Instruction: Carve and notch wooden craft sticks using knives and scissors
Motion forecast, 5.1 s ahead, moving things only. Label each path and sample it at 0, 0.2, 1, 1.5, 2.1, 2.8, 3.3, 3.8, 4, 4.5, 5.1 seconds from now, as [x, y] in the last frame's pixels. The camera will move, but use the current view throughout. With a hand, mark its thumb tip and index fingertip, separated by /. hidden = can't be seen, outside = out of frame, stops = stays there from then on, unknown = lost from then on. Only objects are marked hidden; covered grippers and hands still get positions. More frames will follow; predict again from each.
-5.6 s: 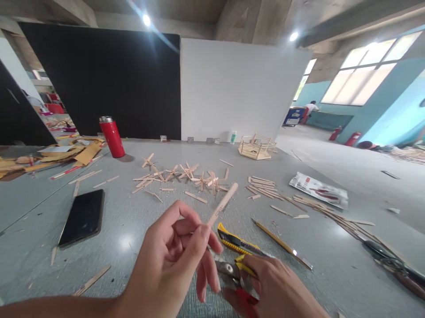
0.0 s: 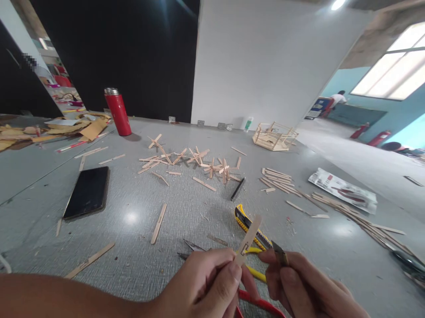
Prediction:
wooden craft stick with cut slot: [247, 242] [253, 246] [218, 214] [228, 225] [232, 227] [228, 228] stops
slim brass-colored carving knife: hidden [293, 259] [262, 230] [255, 242] [246, 256] [238, 255] [238, 253] stops
left hand: [250, 259]/[249, 293] [248, 251]/[239, 261] [225, 220]/[225, 234] [227, 234]/[224, 257] [220, 238]/[224, 248] [215, 236]/[215, 248] [211, 235]/[212, 250] [210, 238]/[212, 252] [212, 233]/[211, 250] [214, 230]/[209, 250] [211, 235]/[212, 250]

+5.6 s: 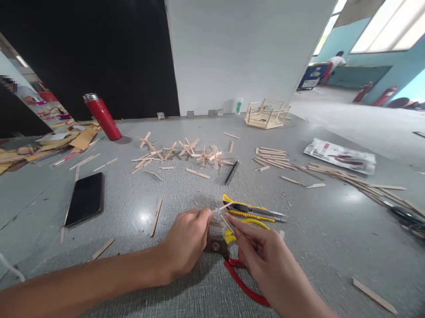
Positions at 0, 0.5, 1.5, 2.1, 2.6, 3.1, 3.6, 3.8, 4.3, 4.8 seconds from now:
wooden craft stick with cut slot: [222, 208] [224, 207] [219, 200] [222, 201] [223, 202] [220, 198] [224, 203] [222, 199] [223, 202] [220, 198]
left hand: [207, 215]/[208, 230] [210, 217]/[211, 230] [211, 208]/[209, 224] [212, 208]/[210, 224] [211, 212]/[211, 228] [209, 207]/[210, 223] [212, 211]/[212, 226] [212, 207]/[211, 224] [212, 212]/[213, 226] [214, 207]/[211, 224]
right hand: [233, 227]/[218, 218] [232, 226]/[221, 215] [238, 230]/[225, 214] stops

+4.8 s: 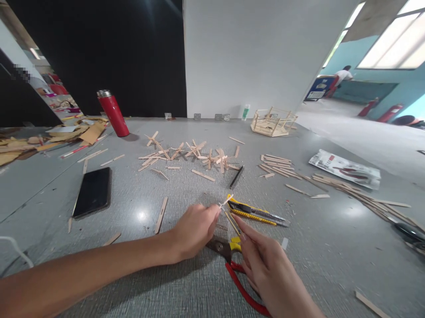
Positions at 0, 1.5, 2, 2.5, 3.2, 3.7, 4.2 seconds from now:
wooden craft stick with cut slot: [225, 202] [249, 207] [245, 206] [232, 214] [231, 213] stops
left hand: [219, 211]/[215, 228] [241, 218]/[242, 245] [236, 215]/[228, 246] [217, 217]/[215, 233] [218, 219]/[214, 231] stops

